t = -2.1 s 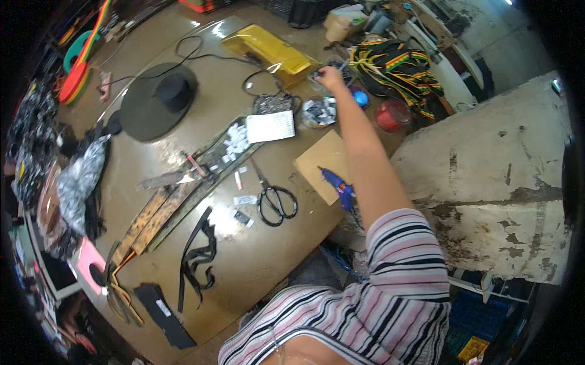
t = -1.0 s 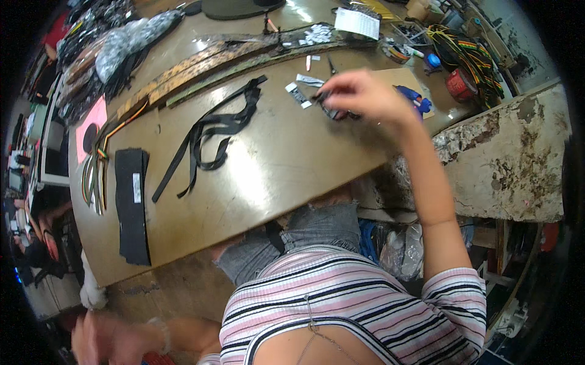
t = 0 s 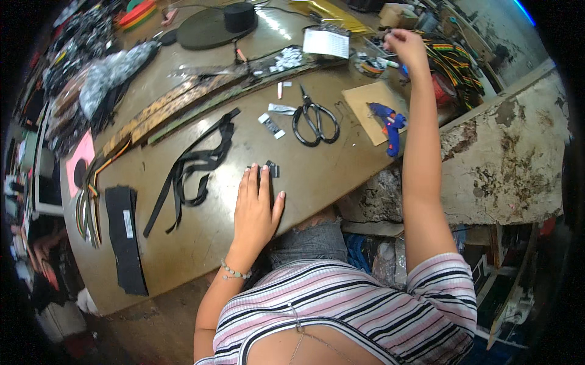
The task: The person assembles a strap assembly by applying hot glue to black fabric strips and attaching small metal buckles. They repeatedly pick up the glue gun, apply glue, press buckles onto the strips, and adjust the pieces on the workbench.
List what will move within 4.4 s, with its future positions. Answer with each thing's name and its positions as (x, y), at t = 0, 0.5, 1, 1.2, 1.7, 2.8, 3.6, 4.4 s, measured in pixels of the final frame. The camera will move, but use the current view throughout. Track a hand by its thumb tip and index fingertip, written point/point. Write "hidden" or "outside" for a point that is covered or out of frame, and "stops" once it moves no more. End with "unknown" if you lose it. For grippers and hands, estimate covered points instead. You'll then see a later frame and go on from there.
black fabric strap: (174, 173) (174, 173) (174, 173) (174, 173) (174, 173) (174, 173) (174, 173) (183, 197)
bunch of small black labels: (272, 169) (274, 171) (276, 156) (293, 154) stops
left hand: (280, 196)/(264, 169) (228, 301)/(234, 297) (261, 349)/(263, 343) (260, 336)/(259, 328) (257, 317)/(256, 312) (260, 330)/(261, 323) (280, 285)/(279, 281) (176, 215)/(168, 206)
right hand: (383, 34)/(383, 35) (397, 7)/(402, 3) (275, 183)/(263, 167) (291, 201)/(290, 192) (355, 253)/(352, 249) (363, 262)/(360, 258) (341, 245)/(350, 254) (210, 197)/(203, 183)

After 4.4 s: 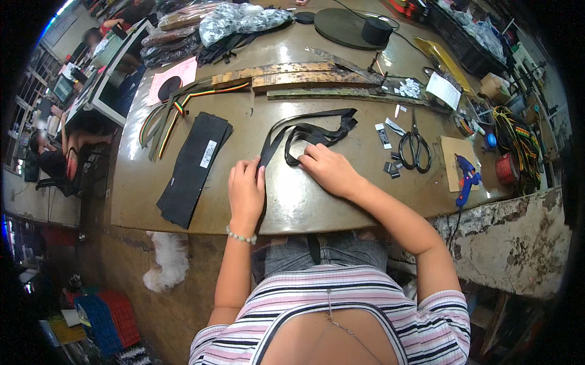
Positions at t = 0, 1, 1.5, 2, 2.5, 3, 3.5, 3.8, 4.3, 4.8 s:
blue hot glue gun: (467, 176) (467, 176) (467, 176) (467, 176) (474, 171) (418, 150) (347, 158) (344, 157) (329, 168) (468, 164)
black fabric strap: (265, 160) (257, 160) (303, 166) (307, 164) (305, 175) stops
bunch of black straps: (320, 134) (294, 92) stops
left hand: (262, 170)/(257, 158) (245, 159)/(240, 157) (301, 214)/(296, 208) (306, 216)/(305, 198) (303, 223)/(302, 196) (304, 228)/(304, 201) (305, 230)/(303, 202) (304, 230)/(303, 203) (305, 230)/(304, 203) (293, 218)/(288, 195)
right hand: (302, 170)/(301, 155) (247, 147)/(245, 157) (293, 97)/(286, 94) (346, 122)/(351, 98) (468, 171)/(489, 177) (415, 167)/(428, 148) (341, 172)/(348, 146) (339, 169)/(346, 142) (346, 170)/(331, 153) (463, 170)/(469, 183)

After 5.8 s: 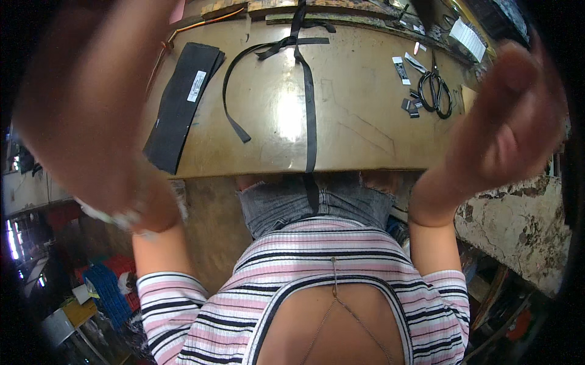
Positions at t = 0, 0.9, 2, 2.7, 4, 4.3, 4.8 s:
blue hot glue gun: hidden (480, 113) (451, 59) (354, 76) (489, 125) stops
olive V-shaped strap: hidden (307, 100) (314, 101) (314, 100) (312, 99) (315, 116) (317, 119)
small black folded label: hidden hidden hidden hidden hidden (403, 103) (352, 116)

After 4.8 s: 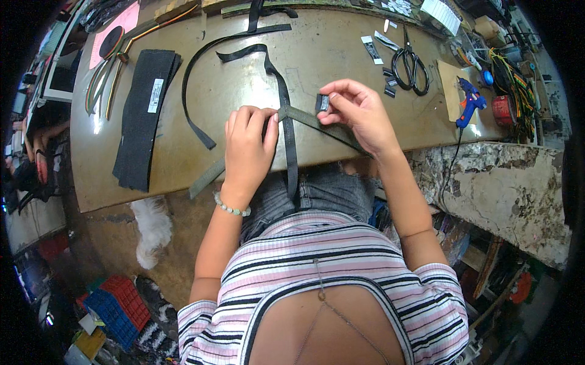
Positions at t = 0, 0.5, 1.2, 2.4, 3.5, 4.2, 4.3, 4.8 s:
black fabric strap: (287, 121) (287, 121) (285, 123) (285, 109) (281, 91) (282, 92) (284, 91) (286, 89)
small black folded label: (323, 103) (294, 114) stops
left hand: (275, 120)/(270, 115) (276, 122)/(273, 116) (275, 120)/(273, 111) (281, 132)/(275, 125) (286, 120)/(278, 112) (284, 120)/(284, 105) stops
right hand: (329, 94)/(318, 90) (301, 123)/(300, 110) (295, 111)/(295, 101) (296, 120)/(293, 112) (281, 94)/(292, 86) (316, 121)/(298, 113) stops

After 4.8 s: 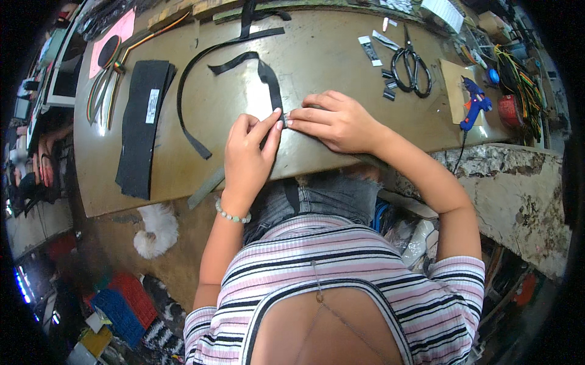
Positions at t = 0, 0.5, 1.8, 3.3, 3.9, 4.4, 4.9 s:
wooden-handled hammer: hidden hidden hidden (490, 28) (464, 38) (357, 92) (311, 116)
black fabric strap: (276, 100) (274, 100) (274, 98) (257, 92) (269, 96) (280, 96) (280, 96)
left hand: (278, 127)/(277, 110) (274, 128)/(274, 111) (265, 131)/(267, 123) (253, 143)/(259, 129) (263, 136)/(265, 120) (259, 140)/(260, 127) (255, 140)/(248, 127)
right hand: (312, 130)/(294, 121) (310, 134)/(291, 123) (297, 139)/(279, 128) (489, 29)/(490, 32) unknown

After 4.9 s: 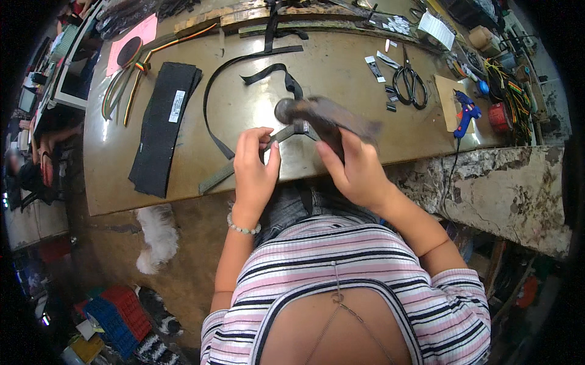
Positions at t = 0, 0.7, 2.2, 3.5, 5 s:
blue hot glue gun: (465, 110) (465, 110) (465, 110) (465, 110) (345, 115)
wooden-handled hammer: (329, 122) (358, 86) stops
black fabric strap: (294, 89) (298, 103) (288, 120) (299, 135) hidden
olive V-shaped strap: (298, 129) (305, 123) (286, 131) (295, 124) hidden
left hand: (275, 144)/(269, 132) (288, 133)/(282, 128) (284, 132)/(278, 120) (283, 132)/(289, 112) unknown
right hand: (314, 148)/(326, 129) (330, 124)/(322, 118) (296, 124)/(287, 111) (437, 126)/(450, 129) (341, 129)/(351, 103)

